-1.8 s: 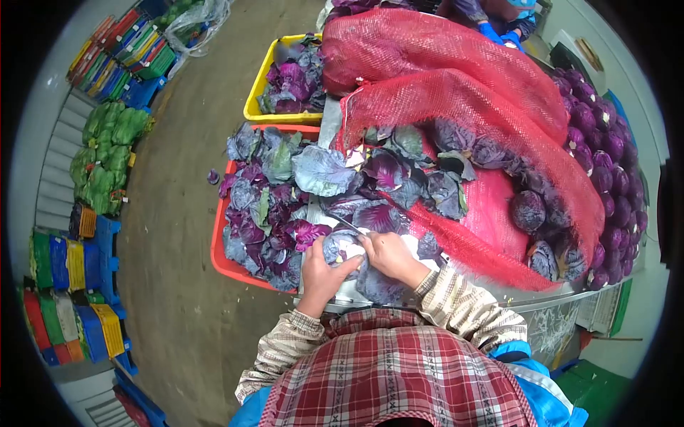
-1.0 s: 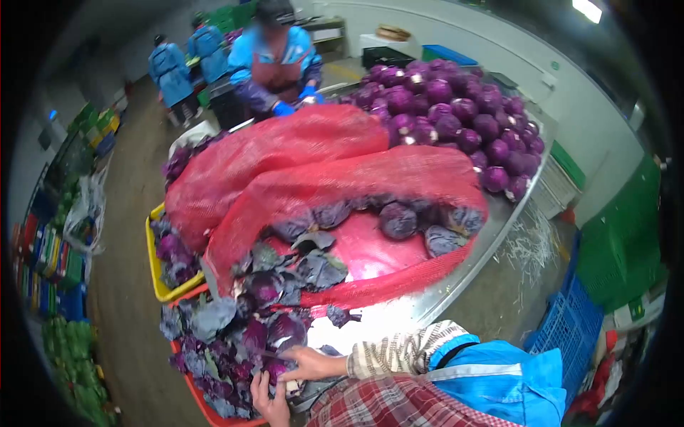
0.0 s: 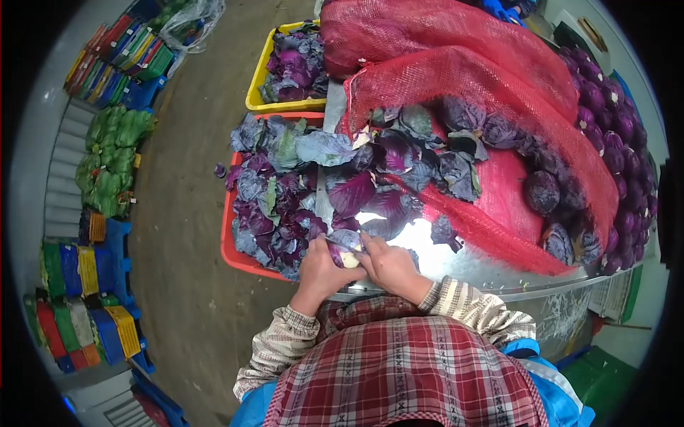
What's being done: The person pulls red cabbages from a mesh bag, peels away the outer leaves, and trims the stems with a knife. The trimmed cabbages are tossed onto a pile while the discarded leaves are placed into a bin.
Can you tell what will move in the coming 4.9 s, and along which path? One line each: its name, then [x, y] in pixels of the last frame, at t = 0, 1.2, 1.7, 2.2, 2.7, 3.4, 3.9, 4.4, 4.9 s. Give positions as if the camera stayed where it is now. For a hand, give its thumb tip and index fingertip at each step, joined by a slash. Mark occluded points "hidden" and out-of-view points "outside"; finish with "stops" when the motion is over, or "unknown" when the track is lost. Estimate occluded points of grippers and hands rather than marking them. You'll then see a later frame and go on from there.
red cabbage: [344, 251] [344, 258] [348, 242] [337, 245] [342, 245] [329, 260] [335, 258] [340, 249] [345, 249]
knife: [343, 244] [341, 188] [357, 201] [337, 237] [338, 222] [342, 235] [344, 244] [360, 238] [378, 223]
left hand: [363, 270]/[323, 238] [362, 280]/[318, 245] [358, 267]/[325, 222] [353, 264]/[310, 230] [363, 261]/[321, 227] [343, 284]/[308, 245] [347, 266]/[315, 236] [354, 265]/[323, 231] [355, 268]/[329, 226]
right hand: [360, 257]/[367, 235] [349, 213]/[357, 203] [366, 217]/[369, 217] [354, 256]/[363, 224] [350, 235]/[361, 220] [344, 228]/[351, 213] [357, 256]/[352, 244] [366, 240]/[367, 225] [372, 231]/[374, 225]

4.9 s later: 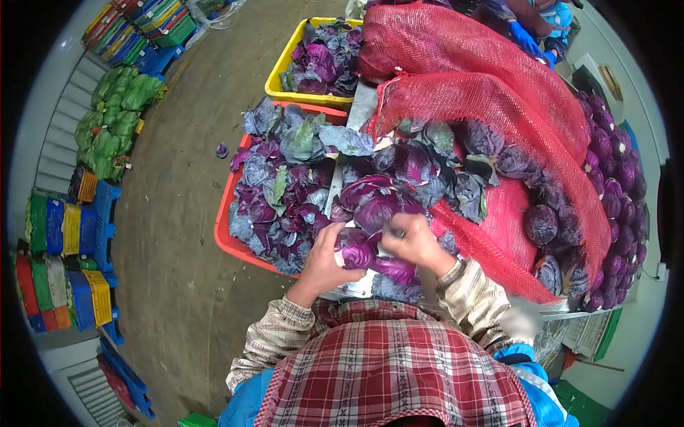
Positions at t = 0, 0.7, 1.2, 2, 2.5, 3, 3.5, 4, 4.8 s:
red cabbage: [354, 250] [362, 253] [356, 256] [346, 252] [350, 250] [348, 252] [348, 260] [361, 255] [389, 288]
knife: [391, 230] [405, 194] [370, 222] [366, 236] [363, 246] [389, 202] [404, 200] [384, 239] [448, 200]
left hand: [360, 271]/[340, 224] [363, 280]/[343, 231] [366, 274]/[340, 237] [331, 250]/[325, 239] [319, 242]/[331, 236] [308, 247]/[328, 236] [294, 253]/[335, 236] [329, 250]/[345, 240] [302, 263]/[357, 248]
right hand: [385, 236]/[387, 230] [404, 214]/[410, 214] [370, 255]/[378, 247] [388, 228]/[399, 210] [364, 264]/[370, 236] [384, 244]/[400, 202] [389, 244]/[396, 221] [378, 274]/[383, 241] [439, 230]/[447, 217]

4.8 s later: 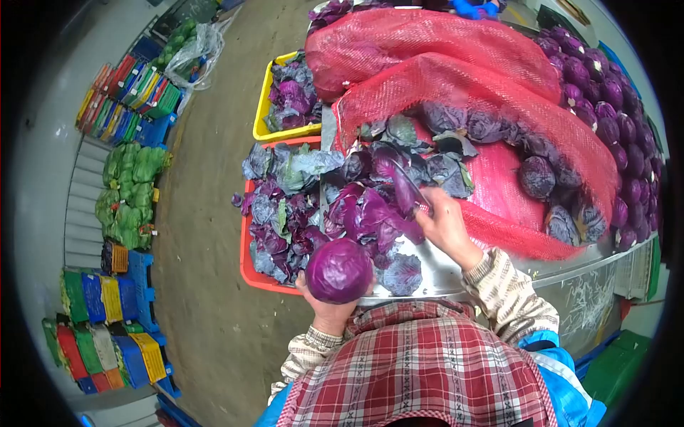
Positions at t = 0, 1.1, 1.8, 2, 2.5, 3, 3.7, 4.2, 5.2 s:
red cabbage: [339, 271] [601, 77] hidden hidden hidden hidden hidden hidden hidden
red cabbage: [537, 177] [541, 173] [378, 265] [368, 270] [372, 265] [283, 273] [345, 261] [349, 273] [346, 272]
knife: [410, 185] [623, 267] [400, 240] [374, 244] hidden hidden [358, 227] [354, 235] [354, 184]
cabbage stem end with purple leaves: hidden hidden hidden hidden hidden [291, 225] [280, 205] stops
left hand: [294, 272]/[344, 251] [549, 191]/[530, 155] [384, 278]/[345, 243] [379, 272]/[329, 252] [384, 273]/[341, 244] [307, 280]/[262, 276] [358, 281]/[323, 248] [359, 279]/[326, 259] [357, 281]/[330, 244]
right hand: [410, 215]/[416, 200] [616, 257]/[608, 253] [416, 255]/[412, 243] [397, 257]/[401, 251] [399, 254]/[399, 249] [320, 234]/[318, 225] [358, 246]/[359, 238] [355, 266]/[354, 250] [361, 204]/[367, 198]

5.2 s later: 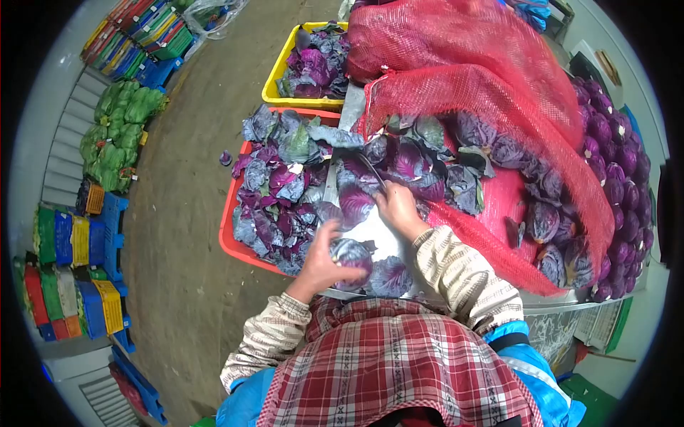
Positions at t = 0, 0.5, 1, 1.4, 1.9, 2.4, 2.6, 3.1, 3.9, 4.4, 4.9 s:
red cabbage: [348, 264] [361, 254] [357, 254] [352, 249] [354, 245] [361, 241] [369, 240] [368, 235] [362, 246] [358, 248] [360, 255]
knife: [373, 173] [360, 246] [369, 221] [352, 223] hidden hidden hidden [367, 208] [367, 219] [367, 226] hidden
left hand: [359, 276]/[337, 231] [378, 273]/[339, 236] [371, 276]/[337, 240] [361, 274]/[329, 225] [375, 264]/[336, 231] [365, 270]/[352, 215] [384, 262]/[349, 222] [386, 255]/[350, 218] [371, 268]/[347, 220] [368, 268]/[344, 224] [368, 269]/[346, 229]
right hand: [376, 195]/[382, 191] [374, 259]/[381, 232] [373, 225]/[380, 223] [362, 245]/[362, 224] [362, 236]/[370, 221] [371, 230]/[375, 208] [379, 239]/[383, 217] [379, 225]/[389, 219] [393, 226]/[398, 225] [371, 242]/[378, 231] [410, 191]/[416, 182]

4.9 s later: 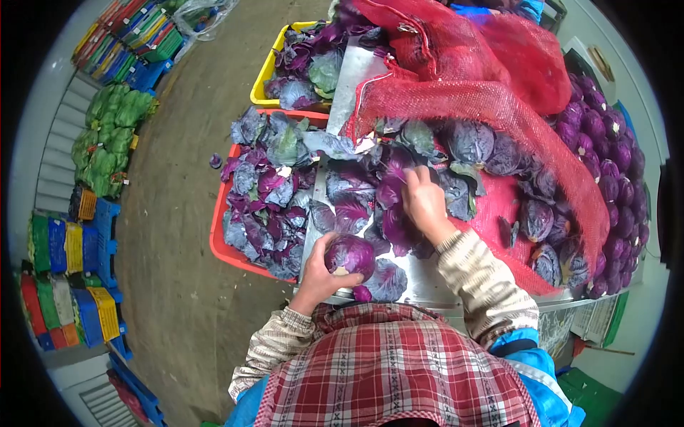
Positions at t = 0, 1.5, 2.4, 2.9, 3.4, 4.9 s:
red cabbage: [349, 259] [353, 249] [356, 248] [336, 269] [332, 263] [335, 250]
knife: hidden [353, 232] [365, 214] [400, 187] [348, 247] [351, 259]
left hand: [359, 274]/[335, 234] [372, 268]/[335, 231] [372, 270]/[335, 231] [344, 293]/[318, 254] [334, 267]/[318, 249] [343, 254]/[316, 243]
right hand: [400, 193]/[406, 184] [364, 246]/[363, 230] [372, 232]/[372, 227] [399, 209]/[405, 207] [355, 260]/[358, 249] [363, 256]/[367, 242]

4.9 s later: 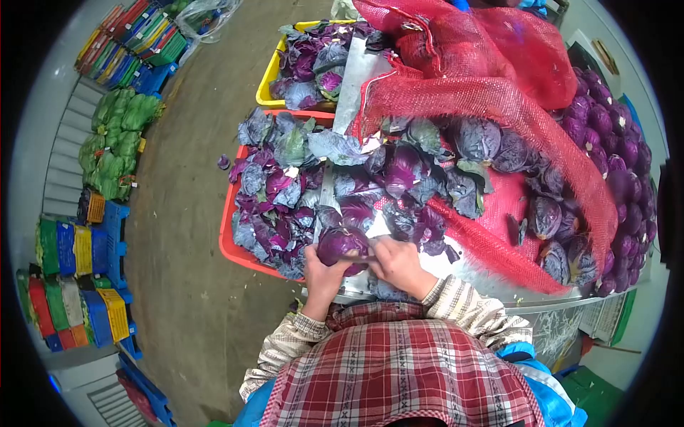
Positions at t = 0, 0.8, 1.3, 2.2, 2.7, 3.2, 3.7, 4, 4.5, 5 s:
red cabbage: [343, 250] [347, 257] [351, 263] [353, 256] [331, 257] [361, 259] [345, 246] [359, 252] [367, 251] [346, 252]
knife: [358, 258] hidden hidden [379, 228] [397, 211] [407, 191] [479, 181] [380, 225] [379, 220] [389, 220]
left hand: [350, 253]/[324, 243] [356, 268]/[328, 245] [357, 280]/[323, 241] [354, 260]/[331, 250] [332, 249]/[315, 243] [356, 263]/[341, 237] [330, 241]/[324, 242] [362, 257]/[342, 242] [383, 274]/[344, 233] [326, 254]/[343, 237]
right hand: [370, 255]/[374, 241] [385, 213]/[391, 206] [386, 217]/[395, 212] [385, 258]/[382, 248] [393, 241]/[394, 235] [393, 215]/[394, 221] [447, 195]/[451, 197] [378, 254]/[378, 233] [381, 254]/[383, 237] [390, 244]/[391, 227]

